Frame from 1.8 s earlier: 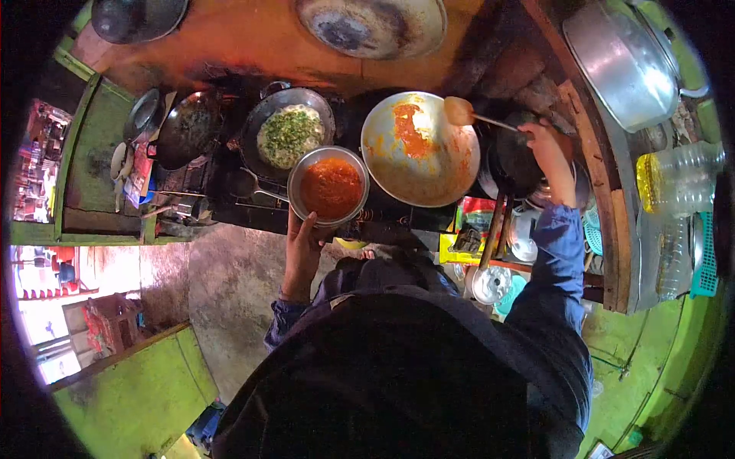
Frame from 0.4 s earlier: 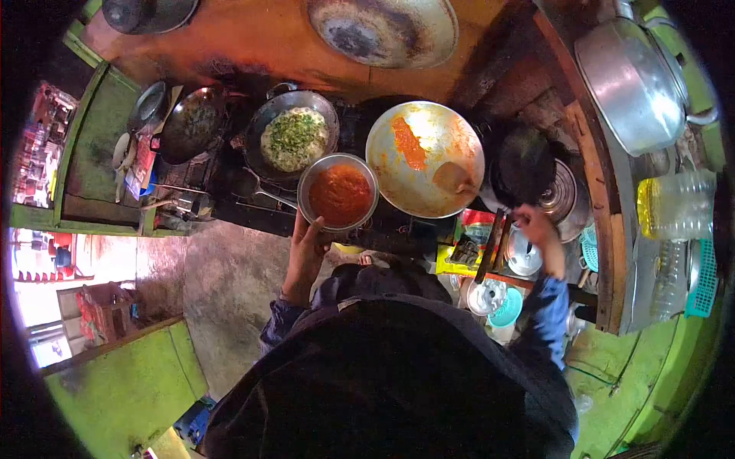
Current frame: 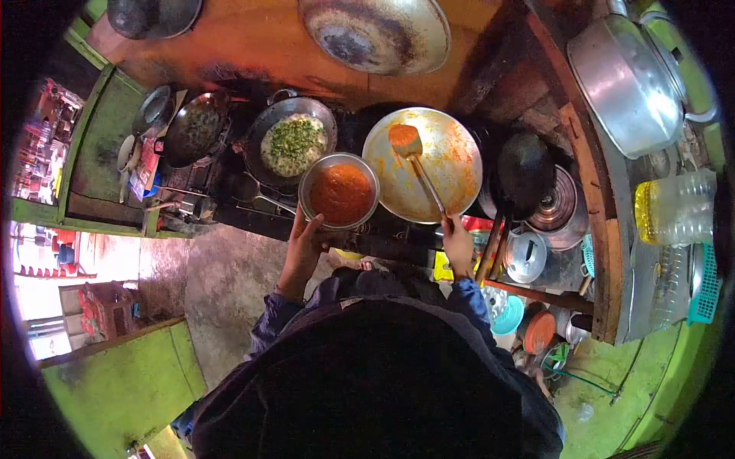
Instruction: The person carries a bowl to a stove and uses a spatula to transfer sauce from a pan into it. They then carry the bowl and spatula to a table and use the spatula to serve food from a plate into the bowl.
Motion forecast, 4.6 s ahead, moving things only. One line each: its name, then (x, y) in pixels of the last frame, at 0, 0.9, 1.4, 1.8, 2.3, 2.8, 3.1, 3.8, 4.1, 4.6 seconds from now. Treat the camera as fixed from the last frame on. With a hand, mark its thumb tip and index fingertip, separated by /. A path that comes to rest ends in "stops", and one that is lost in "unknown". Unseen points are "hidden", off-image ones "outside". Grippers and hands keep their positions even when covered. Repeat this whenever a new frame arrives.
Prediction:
steel bowl of red sauce: (339, 192) (357, 185) (393, 160) (394, 164) (386, 166) (380, 172) (366, 181) (332, 201) (336, 201) (328, 204)
long metal spatula: (423, 178) (454, 182) (439, 199) (438, 203) (424, 205) (430, 195) (447, 194) (457, 203) (459, 211) (409, 207)
left hand: (319, 216)/(306, 194) (340, 205)/(332, 183) (372, 178)/(366, 159) (372, 180)/(368, 158) (366, 181)/(360, 159) (362, 187)/(356, 163) (348, 200)/(344, 178) (314, 225)/(303, 203) (319, 226)/(309, 204) (311, 227)/(302, 205)
right hand: (446, 221)/(449, 217) (474, 250)/(486, 242) (473, 279)/(482, 270) (461, 277)/(466, 271) (452, 279)/(458, 268) (447, 273)/(456, 274) (466, 257)/(475, 252) (484, 221)/(492, 216) (482, 221)/(489, 217) (433, 231)/(444, 223)

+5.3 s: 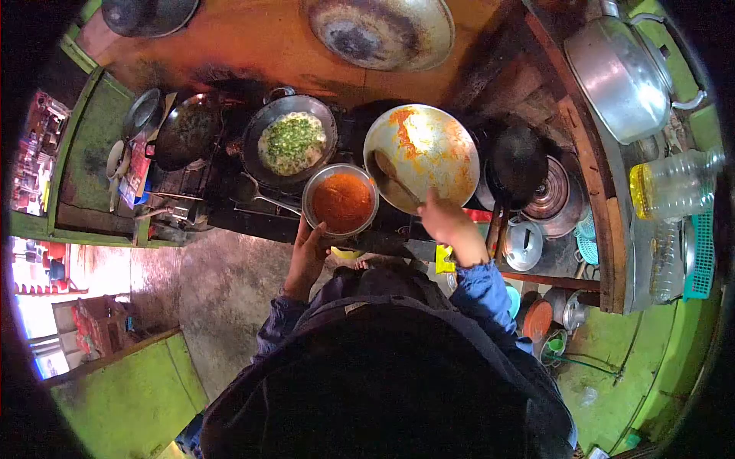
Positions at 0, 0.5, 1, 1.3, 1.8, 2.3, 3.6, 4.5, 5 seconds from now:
steel bowl of red sauce: (340, 201) (346, 196) (354, 190) (363, 196) (364, 207) (367, 211) (385, 171) (377, 172) (348, 185)
long metal spatula: (404, 188) (445, 206) (436, 191) (432, 174) (436, 162) (450, 165) (434, 198) (438, 181) (463, 140)
left hand: (323, 225)/(311, 203) (327, 220)/(320, 199) (335, 215)/(321, 193) (346, 222)/(331, 198) (350, 233)/(334, 209) (352, 235)/(336, 212) (367, 188)/(360, 166) (361, 191)/(350, 167) (335, 208)/(319, 186)
right hand: (422, 201)/(432, 188) (465, 224)/(471, 211) (452, 232)/(457, 228) (448, 219)/(451, 211) (452, 209)/(457, 202) (462, 212)/(470, 207) (473, 268)/(473, 253) (468, 247)/(468, 242) (499, 169)/(501, 162)

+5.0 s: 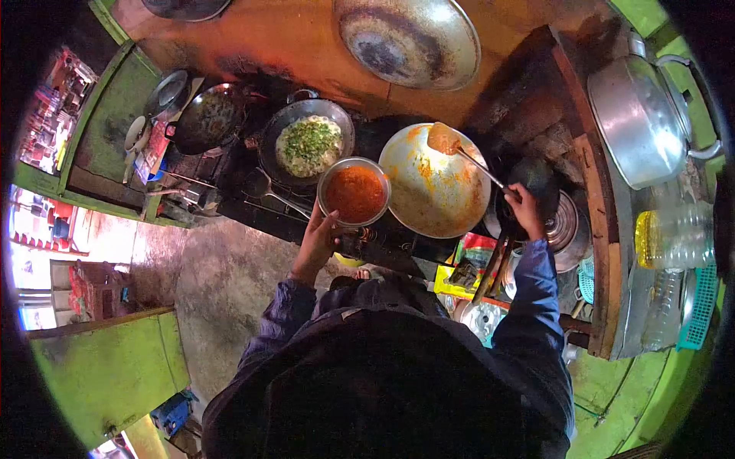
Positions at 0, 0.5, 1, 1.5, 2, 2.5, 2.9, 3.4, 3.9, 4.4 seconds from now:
steel bowl of red sauce: (354, 193) (349, 197) (349, 199) (347, 196) (365, 190) (395, 168) (397, 169) (369, 172) (348, 180) (396, 174)
long metal spatula: (474, 163) (465, 141) (472, 161) (444, 177) (468, 177) (450, 202) (456, 198) (463, 207) (444, 180) (473, 204)
left hand: (337, 213)/(326, 190) (331, 219)/(319, 197) (329, 220)/(320, 198) (326, 219)/(315, 198) (347, 207)/(337, 183) (378, 181)/(375, 160) (378, 182)/(376, 160) (351, 190)/(344, 166) (329, 202)/(319, 179) (373, 187)/(372, 164)
right hand: (505, 196)/(509, 189) (511, 164)/(510, 154) (509, 183)/(508, 177) (472, 214)/(474, 209) (491, 241)/(496, 233) (482, 277)/(491, 264) (477, 267)/(478, 261) (477, 244)/(479, 236) (450, 226)/(454, 218) (480, 278)/(492, 269)

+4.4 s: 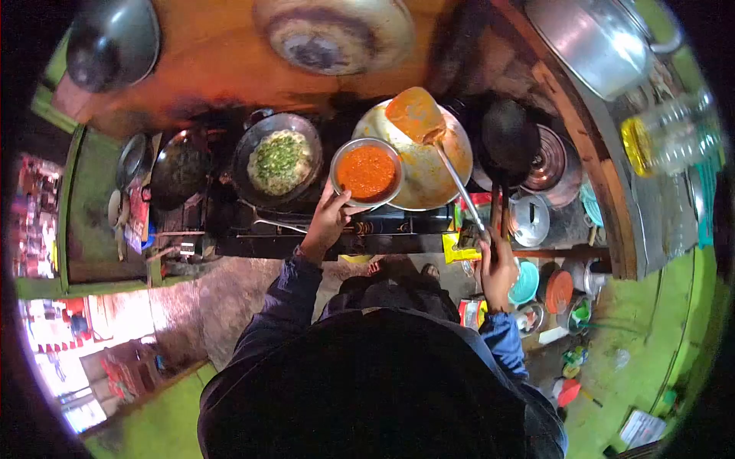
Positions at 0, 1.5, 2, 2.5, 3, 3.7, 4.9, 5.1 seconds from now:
steel bowl of red sauce: (366, 172) (523, 426) (551, 439) (570, 446) (580, 452) outside outside outside
long metal spatula: (451, 173) outside outside outside outside outside outside outside
left hand: (349, 193)/(340, 170) (539, 439)/(545, 432) (567, 449)/(570, 443) (583, 455)/(585, 449) (593, 456)/(594, 454) outside outside outside
right hand: (485, 243)/(493, 230) outside outside outside outside outside outside outside

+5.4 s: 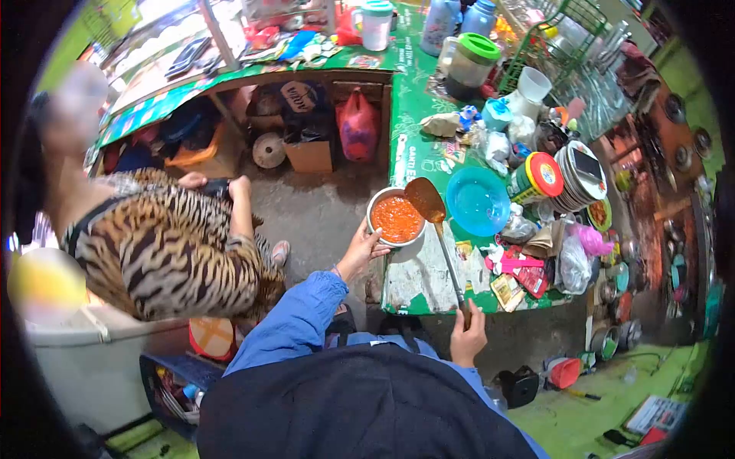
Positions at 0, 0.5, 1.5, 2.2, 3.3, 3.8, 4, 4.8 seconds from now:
steel bowl of red sauce: (396, 217) (411, 187) (442, 145) stops
long metal spatula: (443, 247) (453, 209) (443, 104) (445, 62) (465, 61) (462, 63) (454, 60) (443, 51)
blue plastic bowl: (478, 201) (478, 201) (478, 201) (478, 164) (502, 56) stops
crumpled brown paper wrapper: (441, 124) (441, 124) (441, 124) (441, 124) (450, 96) (435, 107) (470, 147) (509, 133)
blue and white packet: (469, 118) (469, 118) (469, 118) (469, 118) (469, 118) (469, 118) (469, 118) (459, 100)
left hand: (382, 228)/(375, 213) (397, 186)/(393, 176) (390, 120)/(394, 145) (398, 49)/(390, 46) (425, 39)/(417, 33) (425, 38)/(418, 32) (424, 31)/(419, 26) (420, 26)/(417, 23)
right hand: (463, 310)/(472, 300) (451, 275)/(456, 273) (398, 123)/(406, 123) (446, 154)/(460, 149) (447, 73)/(462, 73) (436, 84)/(459, 91) (471, 128)/(496, 131) (465, 78)/(467, 72)

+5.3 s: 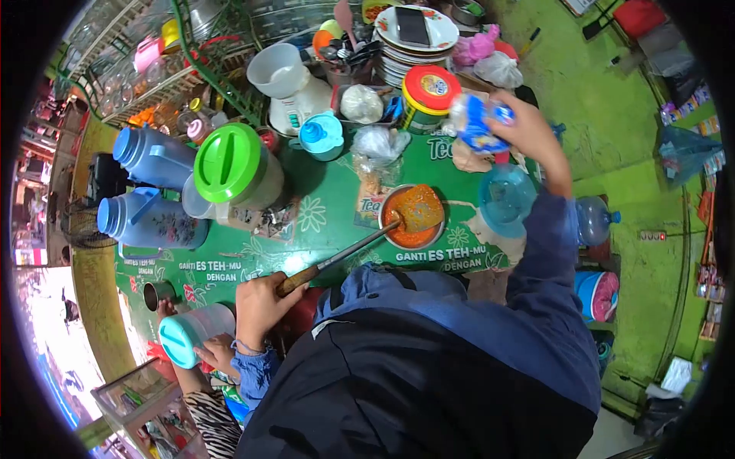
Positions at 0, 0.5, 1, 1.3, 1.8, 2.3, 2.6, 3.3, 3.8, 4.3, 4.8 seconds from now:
crumpled brown paper wrapper: (469, 158) (469, 158) (504, 152) (515, 186) (523, 191) (523, 191) (523, 191) (523, 191) (523, 191) hidden hidden
blue and white packet: (478, 124) (505, 210) (505, 210) (505, 210) (505, 210) (505, 210) (505, 210) (505, 210) (505, 210) (505, 210) hidden
clear plastic bag of brownish food: (371, 176) (371, 176) (371, 176) (371, 176) (363, 166) (460, 135) (502, 176) (504, 181) (505, 185) (505, 185) hidden
crumpled clear plastic wrapper: (472, 133) (472, 133) (472, 133) (472, 133) (472, 133) (472, 133) (472, 133) (455, 128) (536, 164) (510, 178) hidden
left hand: (303, 288)/(283, 289) (306, 286)/(283, 292) (308, 290)/(287, 294) (293, 290)/(273, 293) (299, 299)/(280, 301) (301, 294)/(282, 297) (300, 290)/(279, 296) (308, 292)/(286, 297) (312, 290)/(289, 295) (309, 292)/(287, 295) (315, 301)/(294, 301)
right hand: (484, 127)/(487, 106) (485, 173)/(500, 155) (503, 166)/(510, 145) (518, 188)/(525, 176) (364, 180)/(365, 152) (477, 145)/(471, 132) (514, 172)/(508, 168) (472, 137)/(467, 122) (539, 162)/(543, 156) (520, 196)/(516, 177) (381, 162)/(370, 136)

